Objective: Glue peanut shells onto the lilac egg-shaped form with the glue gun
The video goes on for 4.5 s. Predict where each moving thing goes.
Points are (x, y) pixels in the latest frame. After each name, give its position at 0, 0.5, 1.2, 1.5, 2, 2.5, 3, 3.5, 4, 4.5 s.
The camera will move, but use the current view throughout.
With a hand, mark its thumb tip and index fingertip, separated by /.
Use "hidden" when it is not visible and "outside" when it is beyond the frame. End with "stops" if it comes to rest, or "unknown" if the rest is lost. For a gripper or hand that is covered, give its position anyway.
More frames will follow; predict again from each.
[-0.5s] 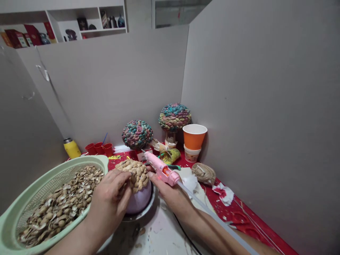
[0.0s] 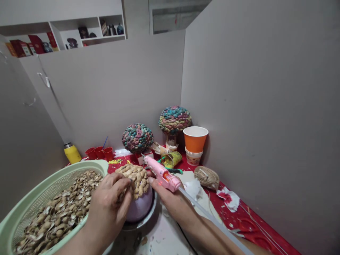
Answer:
pink glue gun: (162, 174) (162, 175) (162, 174) (163, 174) (162, 175) (162, 175) (161, 175) (161, 175) (167, 190) (162, 194)
peanut shell: hidden hidden hidden hidden hidden hidden hidden hidden (129, 205) (138, 208)
left hand: (129, 188)/(133, 185) (131, 187)/(134, 185) (122, 187)/(123, 190) (122, 186)/(124, 186) (97, 190)/(104, 202) (92, 189)/(99, 194) (126, 184)/(128, 192) (128, 185)/(131, 187) (133, 199)/(130, 187) (139, 202)/(133, 199)
right hand: (150, 176)/(148, 175) (150, 177)/(148, 175) (149, 177)/(145, 172) (150, 177)/(146, 174) (150, 178)/(148, 176) (149, 179)/(148, 177) (149, 178)/(147, 175) (148, 178)/(147, 176) (145, 195)/(141, 189) (143, 200)/(139, 203)

